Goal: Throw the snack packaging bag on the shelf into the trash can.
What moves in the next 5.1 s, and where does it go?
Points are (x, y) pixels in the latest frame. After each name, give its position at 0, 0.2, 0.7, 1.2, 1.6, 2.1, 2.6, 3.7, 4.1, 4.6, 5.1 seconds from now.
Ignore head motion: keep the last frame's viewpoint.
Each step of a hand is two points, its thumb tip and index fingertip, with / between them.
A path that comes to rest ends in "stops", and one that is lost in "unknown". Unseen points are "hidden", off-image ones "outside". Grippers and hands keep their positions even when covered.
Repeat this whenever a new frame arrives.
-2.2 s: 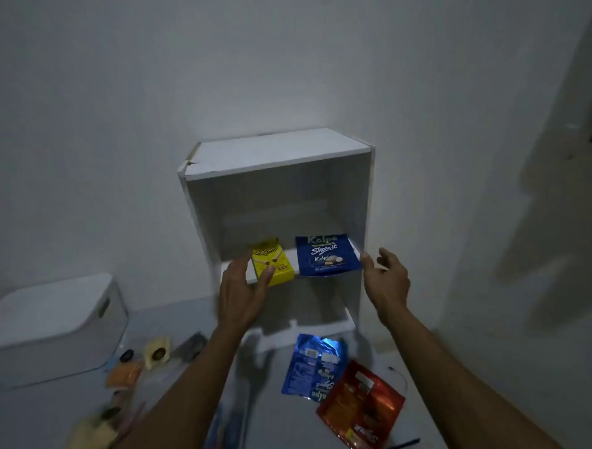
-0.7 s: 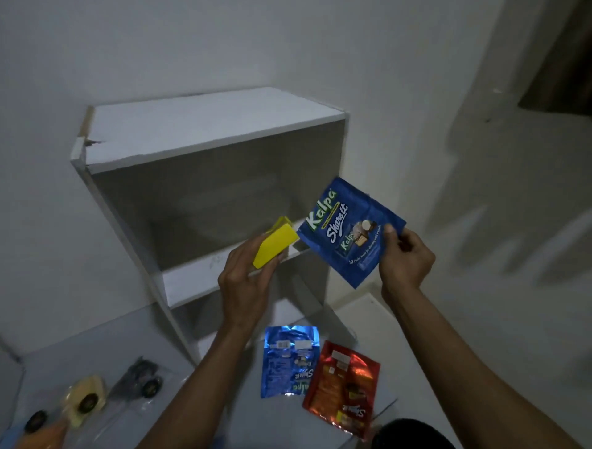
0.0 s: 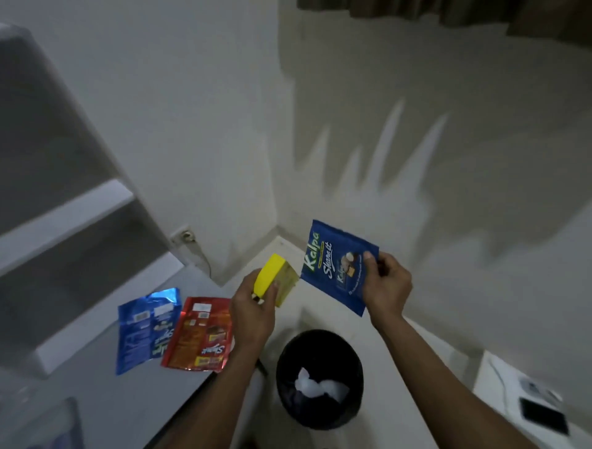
small yellow snack box: (276, 279) (289, 308) (300, 355) (312, 378) stops
blue Kalpa snack bag: (337, 266) (343, 307) (338, 366) (330, 385) (324, 398) (324, 398) (324, 398) (324, 398) (324, 398) hidden hidden
blue Kalpa snack bag: (147, 329) (147, 329) (147, 329) (147, 329) (147, 329) (147, 329) (165, 337) (221, 317) (292, 336) (311, 362) (316, 381)
red snack bag: (200, 334) (200, 334) (200, 334) (200, 334) (200, 334) (200, 334) (208, 335) (270, 317) (348, 343) (341, 360) (333, 391)
left hand: (274, 283)/(268, 270) (295, 303)/(289, 295) (308, 337)/(301, 333) (309, 335)/(295, 323) (266, 320)/(255, 309) (134, 342)/(131, 339) (134, 309)/(122, 298) (185, 303)/(185, 306) (279, 328)/(279, 332) (303, 342)/(301, 345) (305, 338)/(297, 336)
right hand: (370, 253)/(367, 255) (374, 291)/(370, 295) (356, 338)/(354, 340) (341, 330)/(351, 330) (303, 307)/(307, 302) (218, 310)/(231, 301) (217, 305)/(246, 295) (296, 289)/(299, 292) (365, 321)/(363, 324) (356, 341)/(357, 342) (345, 334)/(351, 334)

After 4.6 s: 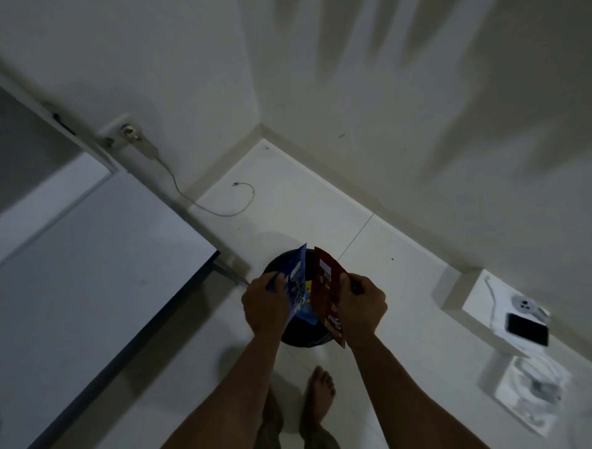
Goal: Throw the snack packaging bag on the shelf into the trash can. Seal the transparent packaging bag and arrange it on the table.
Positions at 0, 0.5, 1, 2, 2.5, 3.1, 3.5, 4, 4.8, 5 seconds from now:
blue Kalpa snack bag: (295, 282) (300, 300) (300, 300) hidden hidden hidden hidden hidden hidden hidden
red snack bag: (327, 293) (314, 341) (287, 432) hidden hidden hidden hidden hidden hidden hidden
left hand: (280, 274)/(278, 276) (280, 272)/(270, 268) (110, 362)/(102, 353) outside outside outside outside unknown
right hand: (350, 273)/(350, 273) (335, 267)/(344, 265) (192, 285)/(208, 277) outside outside outside outside outside unknown

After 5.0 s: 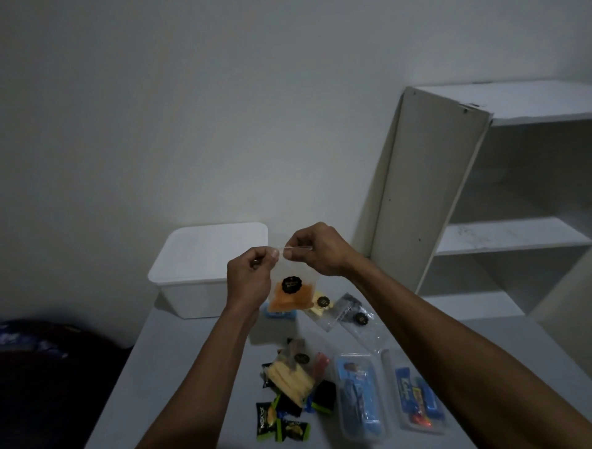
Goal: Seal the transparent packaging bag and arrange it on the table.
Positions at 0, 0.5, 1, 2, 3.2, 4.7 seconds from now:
clear bag of orange snacks: (292, 284) (287, 280) (289, 276) (285, 277) (274, 283) (287, 286)
left hand: (274, 252)/(278, 254) (270, 247)/(273, 250) (269, 244)/(271, 245) (263, 245)/(266, 246) (267, 251)/(266, 269) (272, 258)/(274, 261)
right hand: (285, 251)/(287, 253) (289, 248)/(293, 251) (293, 244)/(298, 247) (304, 243)/(305, 249) (280, 256)/(283, 267) (309, 262)/(311, 266)

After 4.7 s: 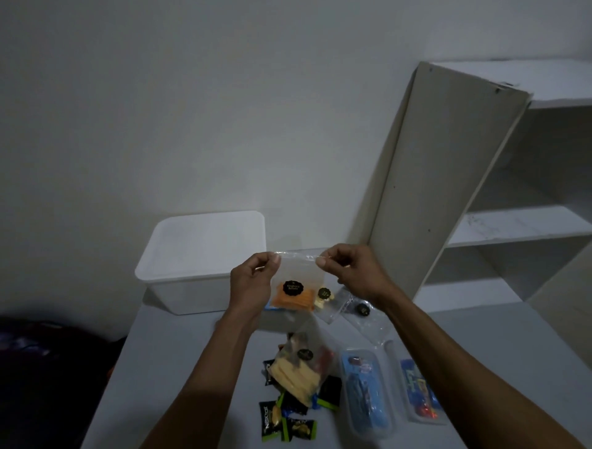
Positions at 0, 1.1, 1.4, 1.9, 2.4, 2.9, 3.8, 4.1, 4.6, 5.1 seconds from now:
clear bag of orange snacks: (294, 285) (299, 239) (297, 237) (296, 236) (296, 236) (296, 236) (296, 236) (296, 236) hidden hidden
clear bag of yellow sticks: (325, 296) (325, 296) (325, 296) (325, 296) (323, 296) (324, 279) (320, 286) (319, 283) (330, 260) (345, 250)
left hand: (278, 256)/(280, 258) (287, 228)/(289, 227) (283, 226)/(284, 225) (303, 238)/(300, 239) (325, 295)/(309, 285) (326, 278)/(309, 278) (309, 263)/(309, 264) (295, 249)/(298, 250) (306, 229)/(310, 231) (325, 220)/(329, 223)
right hand: (319, 260)/(321, 264) (312, 224)/(312, 227) (308, 221)/(310, 223) (330, 241)/(332, 240) (345, 296)/(347, 289) (338, 269)/(339, 266) (329, 255)/(330, 255) (319, 250)/(318, 246) (314, 230)/(316, 232) (334, 220)/(338, 222)

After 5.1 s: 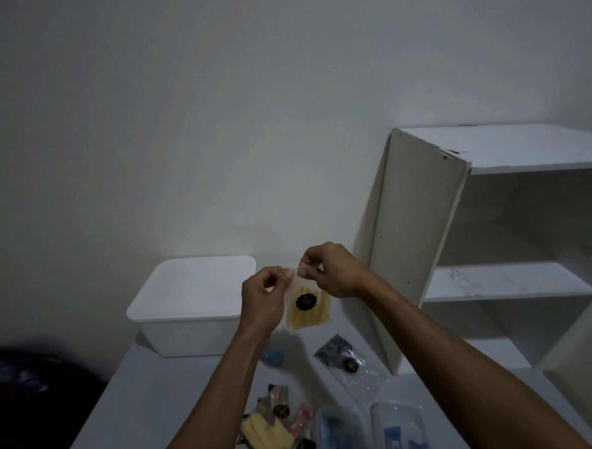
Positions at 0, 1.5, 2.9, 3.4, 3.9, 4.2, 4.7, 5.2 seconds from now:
clear bag of yellow sticks: (307, 300) (303, 298) (305, 305) (296, 318) (292, 308) (288, 309) (284, 336) (313, 309)
left hand: (289, 270)/(292, 273) (282, 268)/(283, 270) (290, 268)/(295, 279) (289, 278)/(295, 289) (276, 274)/(276, 271) (274, 277)/(279, 279) (266, 302)/(267, 304) (297, 287)/(297, 286)
right hand: (297, 270)/(301, 272) (316, 268)/(321, 269) (300, 272)/(304, 284) (300, 279)/(303, 292) (302, 281)/(307, 291) (302, 277)/(305, 284) (303, 300)/(308, 307) (333, 288)/(334, 292)

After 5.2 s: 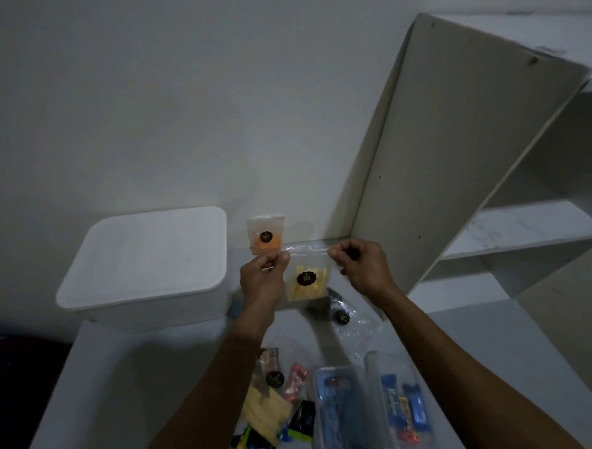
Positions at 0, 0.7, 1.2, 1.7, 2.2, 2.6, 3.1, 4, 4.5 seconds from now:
clear bag of yellow sticks: (307, 276) (314, 241) (313, 236) stops
clear bag of dark snacks: (342, 318) (342, 318) (342, 318) (342, 318) (342, 318) (342, 316) (334, 312) (293, 305) (293, 296)
left hand: (287, 252)/(286, 251) (302, 221)/(301, 221) (300, 216)/(298, 216) (295, 236)/(291, 240) (331, 311)/(324, 302) (333, 310)/(326, 287) (317, 310)/(308, 302) (284, 263)/(288, 262) (258, 255)/(264, 262)
right hand: (332, 250)/(332, 254) (331, 220)/(332, 222) (327, 214)/(331, 216) (333, 242)/(338, 240) (369, 322)/(379, 325) (358, 330)/(371, 334) (352, 304)/(353, 308) (313, 277)/(317, 244) (304, 254)/(312, 250)

